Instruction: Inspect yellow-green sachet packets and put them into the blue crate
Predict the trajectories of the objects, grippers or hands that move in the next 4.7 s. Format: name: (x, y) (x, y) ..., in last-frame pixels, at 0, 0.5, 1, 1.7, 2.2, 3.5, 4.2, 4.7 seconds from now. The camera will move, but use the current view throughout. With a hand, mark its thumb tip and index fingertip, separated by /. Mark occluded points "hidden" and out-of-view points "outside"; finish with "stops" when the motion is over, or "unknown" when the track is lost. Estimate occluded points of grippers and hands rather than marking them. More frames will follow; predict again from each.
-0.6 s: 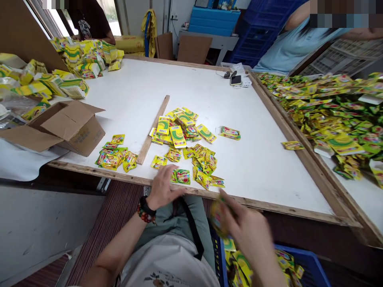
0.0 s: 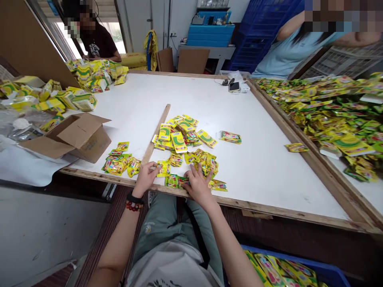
small yellow-green carton: (165, 132) (165, 132) (164, 130) (182, 183) (180, 188) (182, 186) hidden hidden
bunch of yellow-green sachets: (183, 183) (183, 180) (194, 187) (192, 179) (185, 176) hidden hidden hidden
left hand: (161, 169)/(160, 170) (177, 168)/(175, 170) (168, 133)/(164, 129) (182, 187)/(184, 171) (188, 196)/(185, 175) (189, 191)/(182, 174) (172, 180)/(168, 173) (176, 174)/(171, 169)
right hand: (184, 181)/(184, 180) (184, 174)/(186, 169) (197, 181)/(194, 181) (196, 172)/(187, 172) (189, 177)/(186, 165) (184, 180)/(182, 171) (253, 241)/(250, 237) (199, 183)/(202, 179)

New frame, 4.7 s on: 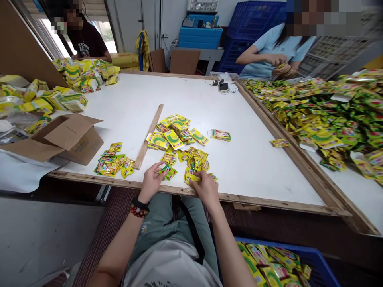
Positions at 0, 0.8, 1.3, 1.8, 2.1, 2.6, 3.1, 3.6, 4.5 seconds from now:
small yellow-green carton: (157, 141) (157, 141) (159, 141) (184, 179) (187, 181) (177, 182) (174, 182) (175, 181) (170, 182)
bunch of yellow-green sachets: (192, 175) (183, 175) (197, 177) (201, 170) (193, 171) (177, 173) hidden hidden hidden
green sachet: (168, 171) (179, 172) hidden hidden hidden hidden hidden hidden hidden
left hand: (169, 172)/(165, 167) (182, 177)/(178, 164) (154, 138)/(153, 140) (186, 183)/(187, 169) (187, 184)/(192, 164) (183, 184)/(173, 167) (182, 187)/(172, 169) (182, 188)/(173, 169) (181, 188)/(175, 175)
right hand: (193, 180)/(196, 176) (183, 176)/(184, 171) (197, 178)/(198, 173) (203, 173)/(202, 166) (194, 174)/(186, 172) (180, 175)/(175, 169) (181, 170)/(175, 163) (182, 175)/(187, 157) (167, 184)/(163, 170)

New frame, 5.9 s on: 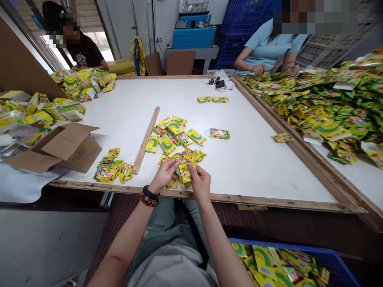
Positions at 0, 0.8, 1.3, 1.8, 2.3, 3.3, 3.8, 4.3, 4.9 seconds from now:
small yellow-green carton: (167, 145) (168, 139) (176, 176) (174, 183) (174, 184) (171, 183) (201, 210) hidden hidden
bunch of yellow-green sachets: (185, 171) (206, 183) (191, 173) (178, 170) hidden hidden hidden hidden hidden
bunch of yellow-green sachets: hidden hidden hidden hidden hidden hidden (183, 178) (183, 178) (169, 179)
left hand: (183, 164)/(182, 167) (166, 145)/(172, 137) (181, 182)/(177, 164) (182, 187)/(176, 169) (180, 185)/(171, 169) (181, 189)/(171, 173) (185, 198)/(181, 181) (123, 160)/(124, 159) (124, 163)/(122, 157)
right hand: (188, 165)/(185, 162) (207, 179)/(207, 178) (190, 167)/(188, 165) (179, 173)/(176, 164) (173, 178)/(172, 177) (170, 180)/(165, 170) (208, 201)/(203, 189) (193, 181)/(197, 179) (168, 176)/(168, 174)

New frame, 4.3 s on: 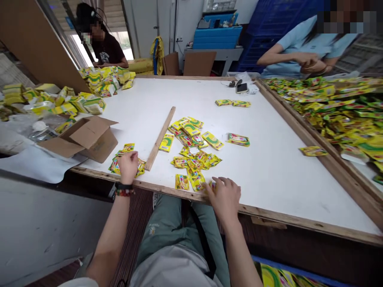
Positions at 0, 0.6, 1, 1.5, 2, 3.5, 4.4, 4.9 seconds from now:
small yellow-green carton: (166, 143) (166, 143) (166, 143) (168, 137) (179, 168) (175, 183) (179, 185) (182, 186)
bunch of yellow-green sachets: (196, 179) (184, 180) (180, 182) (190, 177) (200, 175) hidden hidden hidden
left hand: (138, 155)/(139, 154) (140, 158)/(138, 152) (180, 179)/(178, 168) (173, 144)/(171, 137) (184, 167)/(182, 150) (180, 180)/(177, 172) (187, 188)/(179, 175) (193, 196)/(189, 179)
right hand: (207, 185)/(211, 183) (183, 176)/(182, 174) (176, 184)/(177, 169) (194, 175)/(190, 170) (208, 174)/(205, 169) (180, 182)/(171, 171) (177, 181)/(174, 172) (184, 194)/(177, 182)

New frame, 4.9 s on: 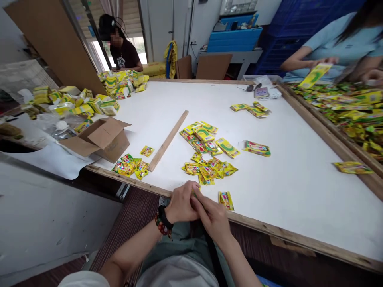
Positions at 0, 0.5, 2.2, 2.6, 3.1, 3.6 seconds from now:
small yellow-green carton: hidden hidden (193, 170) (193, 195) (202, 199) (197, 195)
bunch of yellow-green sachets: hidden hidden hidden (223, 195) (212, 196) hidden
left hand: (206, 207)/(202, 189) (135, 160)/(136, 159) (194, 163)/(190, 155) (197, 208)/(194, 182) (200, 202)/(204, 186) (200, 195)/(198, 182)
right hand: (197, 204)/(190, 190) (236, 220)/(230, 216) unknown

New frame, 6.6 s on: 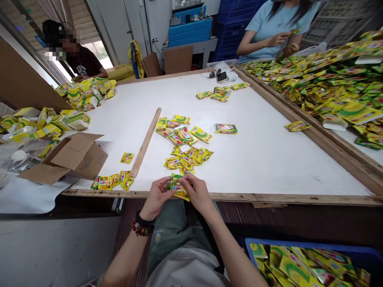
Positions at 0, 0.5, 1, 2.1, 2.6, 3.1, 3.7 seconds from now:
small yellow-green carton: (184, 135) (184, 135) hidden (182, 190) (176, 187) (179, 186) (175, 191)
bunch of yellow-green sachets: (178, 187) (194, 175) (204, 176) (185, 177) hidden hidden hidden
left hand: (178, 189)/(175, 177) (199, 178)/(193, 169) unknown
right hand: (179, 178)/(181, 186) (200, 170)/(198, 172) (209, 172)/(206, 172) (182, 177)/(178, 171) (185, 181)/(174, 169) (190, 183)/(186, 170) (173, 195)/(168, 181)

